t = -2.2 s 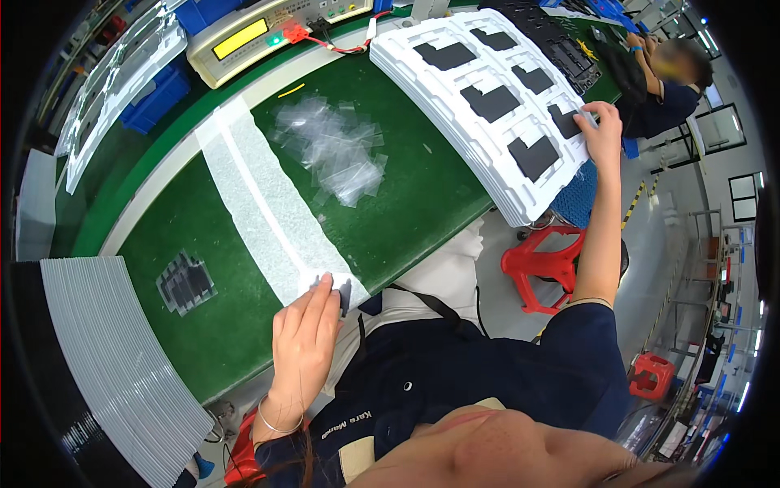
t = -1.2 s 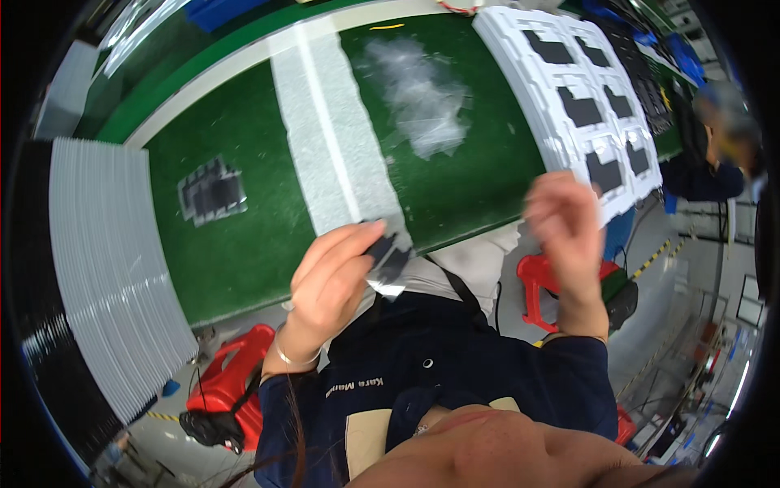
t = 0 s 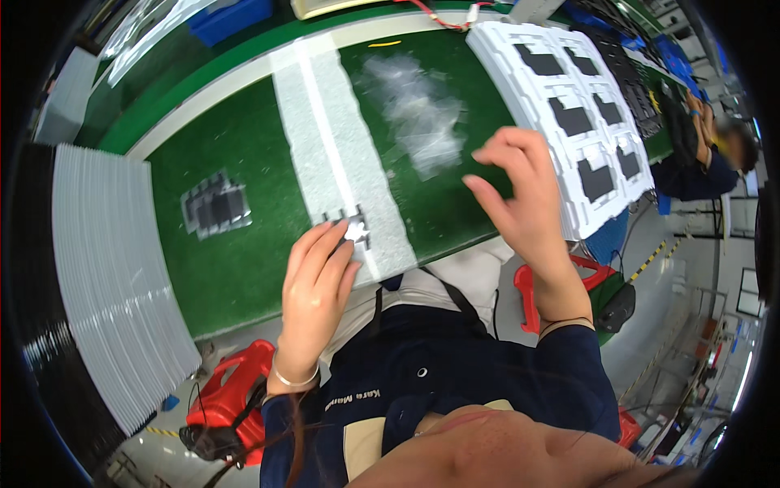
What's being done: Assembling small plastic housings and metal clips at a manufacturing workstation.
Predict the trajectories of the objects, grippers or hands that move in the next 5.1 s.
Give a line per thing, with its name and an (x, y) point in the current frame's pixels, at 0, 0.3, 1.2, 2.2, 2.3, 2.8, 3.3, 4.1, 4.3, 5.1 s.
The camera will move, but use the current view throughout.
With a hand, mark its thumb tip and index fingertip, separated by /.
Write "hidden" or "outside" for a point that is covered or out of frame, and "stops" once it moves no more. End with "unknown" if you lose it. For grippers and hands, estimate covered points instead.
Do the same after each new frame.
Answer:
black L-shaped battery pack: (607, 110) (607, 110) (618, 111) (413, 279) (417, 289) (423, 300) (393, 266) (416, 223) (417, 223) (410, 231)
left hand: (351, 266)/(348, 243) (353, 275)/(351, 247) (364, 276)/(358, 239) (388, 275)/(403, 289) (395, 283)/(408, 297) (405, 291)/(417, 306) (385, 272)/(393, 276) (358, 296)/(358, 249) (359, 299)/(360, 250) (364, 304)/(366, 256)
right hand: (474, 183)/(483, 162) (620, 111)/(609, 98) (626, 118)/(620, 105) (406, 244)/(389, 230) (418, 256)/(384, 239) (425, 274)/(369, 242) (411, 273)/(379, 236) (443, 267)/(404, 210) (444, 269)/(401, 211) (436, 276)/(395, 222)

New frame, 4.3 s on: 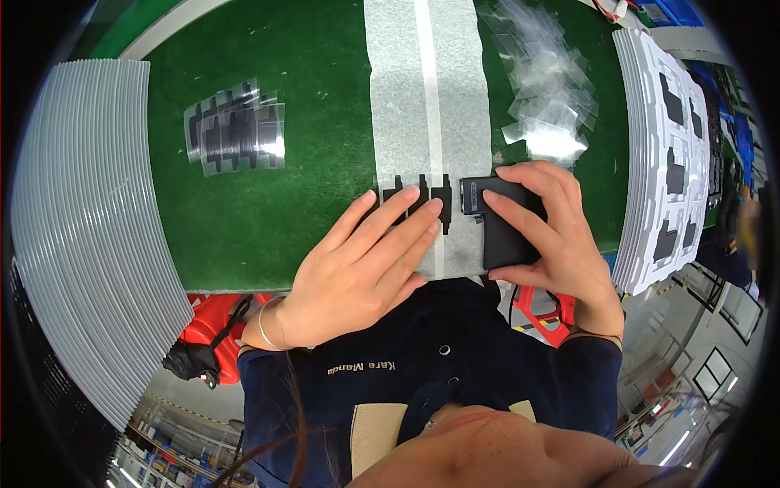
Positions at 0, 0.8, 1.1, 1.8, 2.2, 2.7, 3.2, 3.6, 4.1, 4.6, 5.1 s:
black L-shaped battery pack: (505, 220) (495, 227) (494, 226) (494, 227) (492, 224) (501, 249) (467, 289) (458, 283) (467, 274) (487, 256) (460, 274)
clear film strip with black stickers: (418, 204) (424, 209) (424, 209) (423, 206) (423, 204) (474, 191) (520, 226) (539, 205) (507, 201) stops
left hand: (406, 280)/(427, 228) (411, 288)/(432, 236) (413, 288)/(434, 237) (413, 275)/(428, 236) (411, 276)/(427, 231) (433, 293)/(429, 286) (457, 289)/(426, 242) (449, 287)/(422, 246) (459, 292)/(437, 251) (477, 266)/(476, 265) (465, 279)/(437, 209)
right hand: (506, 271)/(493, 200) (498, 281)/(481, 210) (496, 280)/(481, 211) (496, 282)/(481, 210) (495, 280)/(480, 208) (511, 249)/(510, 224) (535, 244)/(538, 235) (547, 216)/(544, 231) (478, 274)/(485, 248) (476, 249)/(496, 249) (477, 275)/(488, 252)

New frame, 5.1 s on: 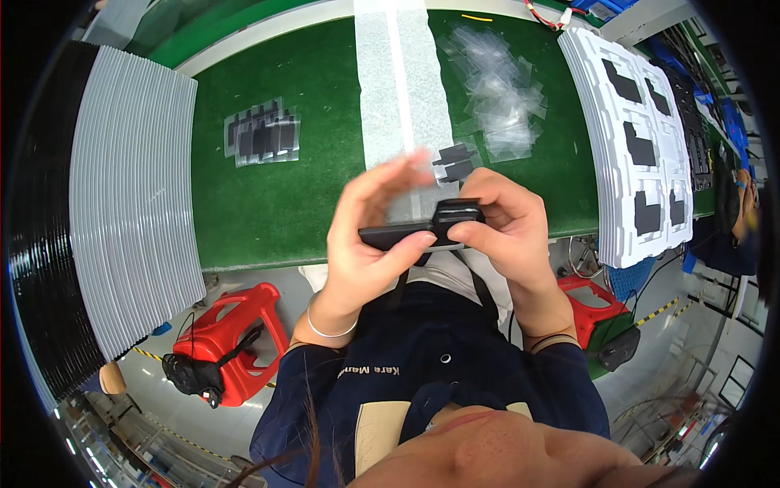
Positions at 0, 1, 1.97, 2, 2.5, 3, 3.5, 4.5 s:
black L-shaped battery pack: (429, 229) (436, 222) (418, 220) (418, 220) (406, 225) (414, 223) (453, 258) (667, 151)
clear film strip with black stickers: (453, 163) (453, 163) (453, 163) (453, 163) (453, 163) (453, 163) (462, 167) (453, 208)
left hand: (434, 235)/(398, 164) (425, 235)/(395, 176) (398, 218)/(422, 206) (398, 217)/(422, 205) (397, 229)/(409, 210) (409, 227)/(417, 203) (445, 236)/(459, 194) (420, 260)/(450, 225)
right hand: (448, 239)/(453, 215) (469, 212)/(470, 177) (447, 243)/(452, 198) (445, 241)/(454, 200) (452, 215)/(452, 207) (442, 190)/(454, 186) (429, 271)/(452, 240) (679, 148)/(678, 143)

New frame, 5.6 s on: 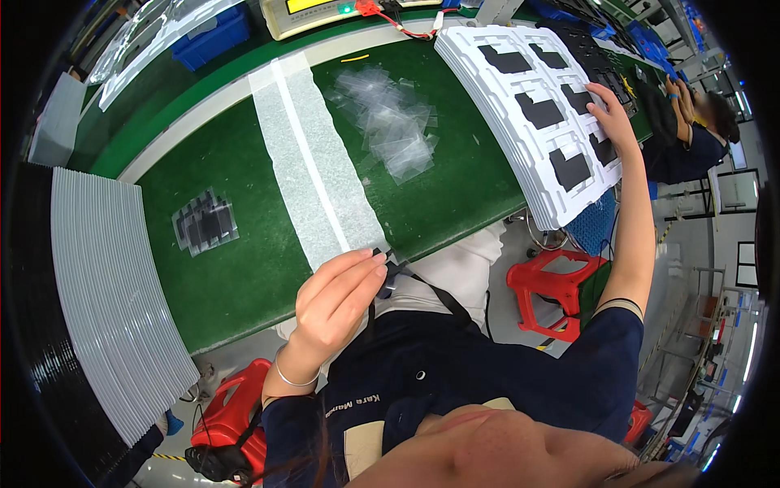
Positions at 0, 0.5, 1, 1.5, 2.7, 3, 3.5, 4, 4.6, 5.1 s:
black L-shaped battery pack: (550, 57) (550, 57) (550, 57) (550, 57) (550, 57) (553, 55) (539, 43) (385, 263) (403, 291) (371, 266)
clear film strip with black stickers: (385, 268) (384, 272) (394, 247) (388, 269) (328, 226) stops
left hand: (373, 280)/(379, 266) (357, 273)/(372, 263) (372, 257)/(358, 262) (376, 279)/(369, 281) (333, 272)/(336, 255) (336, 269)/(340, 250) (340, 274)/(343, 254) (383, 273)/(390, 287) (396, 291)/(403, 313) (380, 276)/(389, 283)
right hand: (589, 105)/(586, 86) (580, 96)/(575, 91) (431, 251)/(397, 213) (417, 266)/(409, 266) (564, 55)/(554, 53) (573, 60)/(557, 51) (559, 64)/(554, 57) (431, 272)/(423, 253) (404, 261)/(360, 243) (384, 274)/(359, 237)

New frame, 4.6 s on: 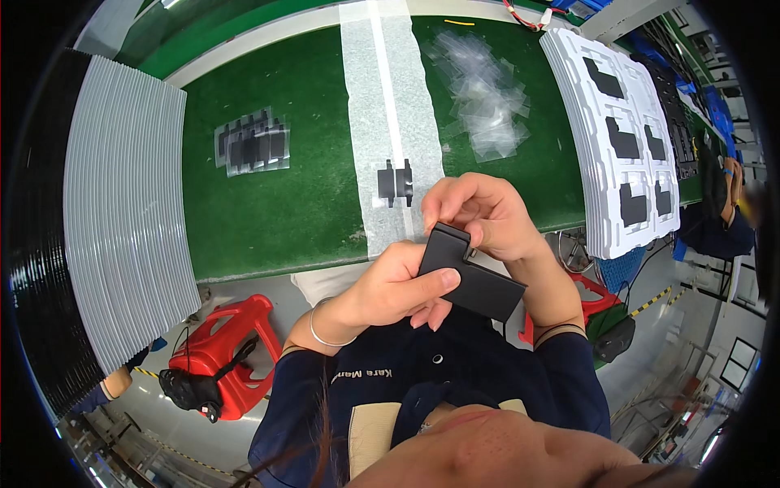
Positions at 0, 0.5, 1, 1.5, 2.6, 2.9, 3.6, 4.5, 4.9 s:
black L-shaped battery pack: (467, 274) (440, 239) (448, 250) (455, 275) (458, 202) (464, 206) (468, 226) stops
clear film strip with black stickers: (394, 183) (394, 183) (394, 183) (394, 183) (400, 189) (401, 193) (406, 200) hidden hidden
left hand: (453, 271)/(451, 295) (437, 250)/(442, 260) (438, 255)/(442, 274) (435, 265)/(444, 289) (391, 258)/(398, 208) (391, 265)/(402, 211) (394, 267)/(403, 220) unknown
right hand: (477, 244)/(432, 210) (445, 249)/(432, 204) (470, 198)/(429, 178) (455, 231)/(425, 227) (468, 259)/(454, 214) (474, 259)/(448, 189) (466, 257)/(440, 197) unknown

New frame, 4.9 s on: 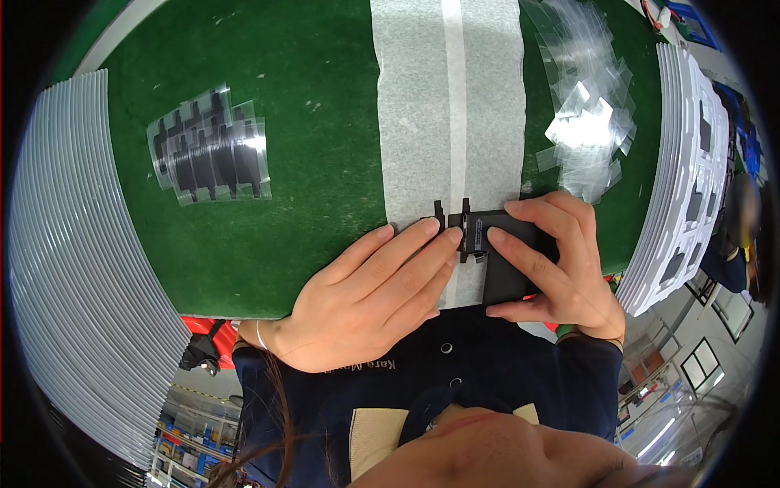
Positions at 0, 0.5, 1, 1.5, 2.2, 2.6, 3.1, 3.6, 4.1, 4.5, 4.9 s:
black L-shaped battery pack: (508, 250) (505, 247) (524, 284) (465, 325) (478, 318) (519, 309) (525, 274) (479, 317) (515, 318) (485, 315) (469, 311)
clear film strip with black stickers: hidden (446, 226) (505, 221) (526, 283) (516, 246) stops
right hand: (502, 304)/(499, 234) (503, 299)/(493, 240) (534, 272)/(558, 240) (557, 290)/(556, 288) (496, 307)/(506, 291) (499, 299)/(519, 295) (533, 284)/(553, 272) (524, 305)/(542, 294) (460, 360)/(545, 280) (512, 306)/(524, 294) (512, 313)/(517, 290)

